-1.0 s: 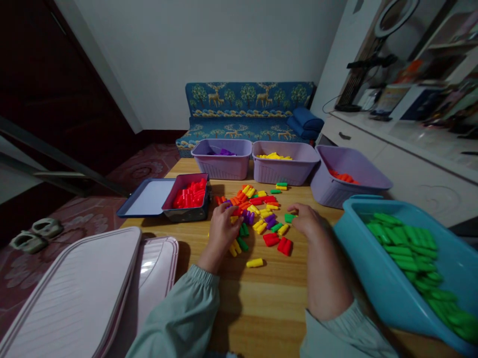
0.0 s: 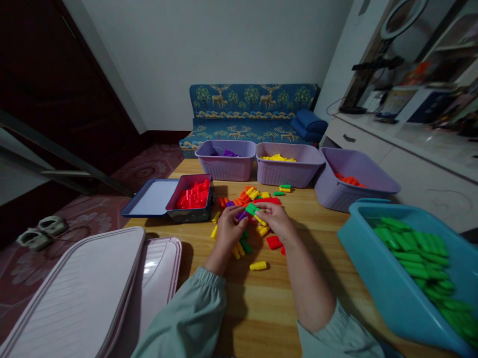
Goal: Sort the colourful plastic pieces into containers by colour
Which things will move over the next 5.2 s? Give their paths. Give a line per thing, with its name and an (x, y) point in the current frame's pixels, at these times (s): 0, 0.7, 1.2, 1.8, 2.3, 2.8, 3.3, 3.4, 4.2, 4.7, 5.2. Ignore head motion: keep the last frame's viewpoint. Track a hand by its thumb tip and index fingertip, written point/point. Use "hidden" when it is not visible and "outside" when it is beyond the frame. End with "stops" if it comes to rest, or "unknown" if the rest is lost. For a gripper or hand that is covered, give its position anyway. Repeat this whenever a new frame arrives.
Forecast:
bunch of green plastic pieces: (252, 210) (229, 210) (233, 209) (242, 213) (284, 191) (382, 204) hidden hidden hidden hidden hidden
bunch of purple plastic pieces: hidden hidden hidden hidden hidden hidden hidden hidden (244, 217) (258, 207) (261, 209)
left hand: (246, 218)/(247, 208) (232, 206)/(231, 206) (235, 208)/(232, 203) (239, 210)/(240, 210) (241, 210)/(242, 206) (242, 213)/(244, 209) (241, 213)/(243, 209) (244, 215)/(246, 211) (247, 242)/(254, 237) (243, 212)/(238, 207) (245, 223)/(249, 213)
right hand: (253, 212)/(254, 206) (251, 220)/(249, 220) (248, 228)/(246, 227) (237, 218)/(236, 214) (284, 186)/(282, 191) (408, 207)/(378, 197) (371, 200)/(359, 192) (329, 187)/(322, 187) (266, 225)/(266, 219) (251, 212)/(255, 209) (253, 210)/(256, 209)

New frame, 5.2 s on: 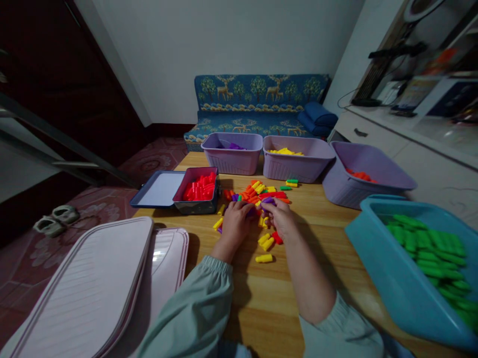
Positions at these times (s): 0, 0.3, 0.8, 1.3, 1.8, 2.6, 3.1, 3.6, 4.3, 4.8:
bunch of purple plastic pieces: (267, 203) (249, 203) (249, 203) (237, 204) (240, 208) (234, 149) hidden hidden hidden hidden
left hand: (251, 216)/(256, 206) (243, 198)/(247, 202) (245, 199)/(244, 207) (238, 202)/(241, 200) (236, 203)/(240, 200) (227, 139)/(228, 140) unknown
right hand: (260, 204)/(263, 202) (253, 201)/(254, 204) (250, 201)/(253, 202) (239, 204)/(230, 201) (274, 194)/(271, 192) (261, 203)/(260, 200) (261, 203)/(260, 202) (262, 203)/(260, 201) (263, 202)/(261, 200) (282, 193)/(279, 190)

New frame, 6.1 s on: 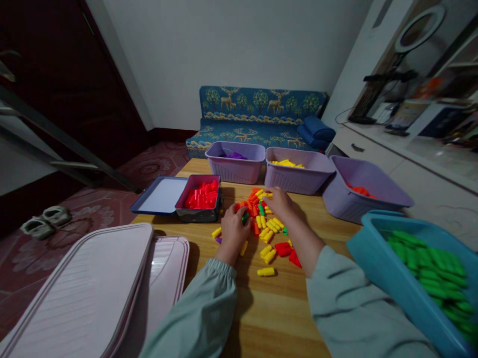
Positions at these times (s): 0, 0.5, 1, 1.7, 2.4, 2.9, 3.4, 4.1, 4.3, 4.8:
bunch of yellow plastic pieces: (264, 194) (258, 201) (257, 207) (262, 206) (249, 209) (248, 206) (256, 208) (258, 211) (267, 208) (292, 162)
left hand: (248, 218)/(247, 209) (249, 219)/(245, 204) (247, 211)/(251, 201) (252, 208)/(254, 202) (250, 205)/(248, 202) (250, 206)/(244, 204) (254, 211)/(251, 202) (253, 210)/(250, 203) (236, 202)/(240, 201) (226, 200)/(236, 201)
right hand: (264, 198)/(263, 193) (259, 207)/(258, 201) (254, 212)/(253, 208) (259, 209)/(259, 213) (261, 225)/(260, 214) (262, 207)/(263, 203) (258, 213)/(256, 203) (259, 209)/(261, 204) (267, 205)/(267, 202) (296, 153)/(293, 154)

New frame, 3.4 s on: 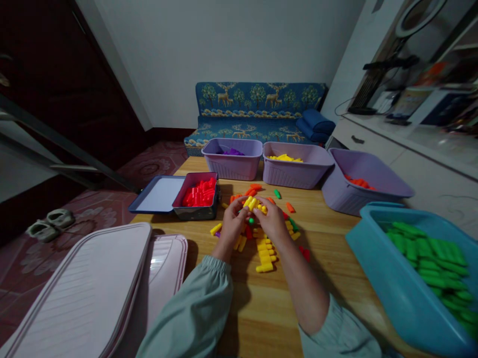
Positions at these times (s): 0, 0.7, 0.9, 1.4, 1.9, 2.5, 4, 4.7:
bunch of yellow plastic pieces: (253, 204) (256, 207) (265, 204) (289, 156) (291, 154) (293, 152) hidden hidden
left hand: (251, 207)/(248, 198) (250, 207)/(247, 200) (233, 199)/(237, 198) (223, 198)/(234, 197) (222, 197)/(234, 198) (224, 196)/(236, 197) (240, 247)/(250, 229) (244, 220)/(247, 219)
right hand: (256, 209)/(254, 199) (256, 204)/(258, 200) (264, 201)/(264, 198) (293, 147)/(290, 148) (299, 143)/(294, 145) (299, 134)/(291, 138) (261, 238)/(262, 222) (261, 227)/(266, 217)

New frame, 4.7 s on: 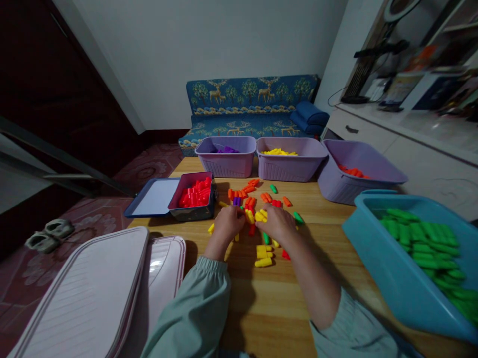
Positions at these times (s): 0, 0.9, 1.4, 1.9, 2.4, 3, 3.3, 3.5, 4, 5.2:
bunch of yellow plastic pieces: (256, 216) (229, 208) (231, 210) (249, 206) (231, 210) (245, 208) (250, 210) (250, 211) (259, 204) (258, 206)
left hand: (242, 217)/(245, 216) (234, 198)/(235, 201) (238, 199)/(237, 200) (240, 196)/(243, 203) (232, 193)/(238, 201) (236, 196)/(247, 196) (245, 212)/(251, 198) (246, 211)/(247, 196) (233, 192)/(246, 193) (255, 208)/(255, 198)
right hand: (258, 223)/(263, 213) (244, 233)/(236, 228) (245, 234)/(238, 228) (247, 210)/(248, 207) (239, 249)/(234, 237) (251, 207)/(250, 209) (250, 214)/(248, 201) (252, 214)/(247, 204) (255, 203)/(257, 204) (253, 203)/(250, 205)

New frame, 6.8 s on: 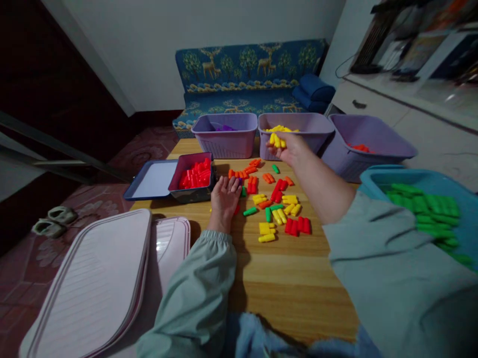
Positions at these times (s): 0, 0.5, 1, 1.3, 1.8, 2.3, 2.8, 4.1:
bunch of yellow plastic pieces: (277, 139) (290, 124) hidden hidden hidden hidden hidden hidden
bunch of yellow plastic pieces: (289, 204) (289, 204) (289, 204) (289, 203) (277, 200) (250, 194) (239, 189) (247, 193)
left hand: (223, 178)/(229, 178) (226, 178)/(231, 176) (260, 193)/(258, 185) (267, 210)/(268, 196) (261, 201)/(263, 197) (265, 188)/(261, 185) (238, 175)/(247, 177) (243, 181)/(254, 178)
right hand: (275, 135)/(272, 136) (291, 110)/(286, 111) unknown

